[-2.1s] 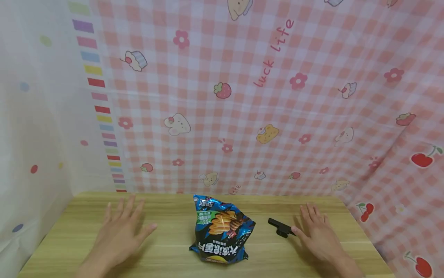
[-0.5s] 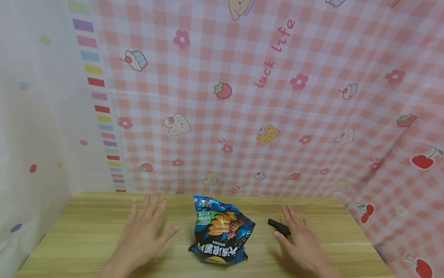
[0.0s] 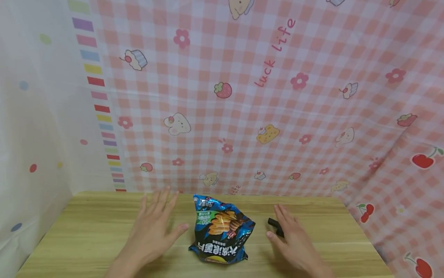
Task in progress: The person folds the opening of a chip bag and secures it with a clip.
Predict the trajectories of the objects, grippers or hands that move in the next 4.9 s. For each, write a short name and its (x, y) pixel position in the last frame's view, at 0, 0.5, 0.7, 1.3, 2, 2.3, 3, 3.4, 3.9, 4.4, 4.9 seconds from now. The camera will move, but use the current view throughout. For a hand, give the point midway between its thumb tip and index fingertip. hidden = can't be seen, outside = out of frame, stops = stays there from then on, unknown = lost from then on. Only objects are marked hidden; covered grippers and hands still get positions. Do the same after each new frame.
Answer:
left hand: (184, 203) (199, 199) (207, 199) (223, 202) (229, 205) (228, 205) (229, 205) (228, 204) (227, 205) stops
right hand: (267, 215) (258, 214) (254, 214) (245, 217) (242, 217) (242, 220) (245, 221) (245, 222) (245, 224) (246, 223) (250, 217)

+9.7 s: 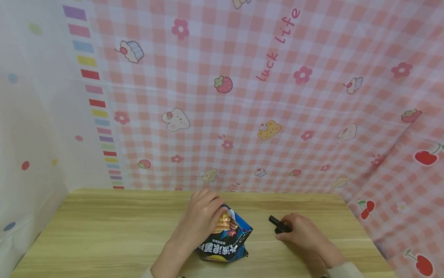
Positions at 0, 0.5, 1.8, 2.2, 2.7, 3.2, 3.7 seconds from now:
black bag clip: (282, 226) (286, 224) (275, 216) (265, 218) (254, 217) (246, 218) (239, 216)
right hand: (274, 227) (279, 222) (272, 214) (264, 216) (255, 214) (249, 214) (243, 211)

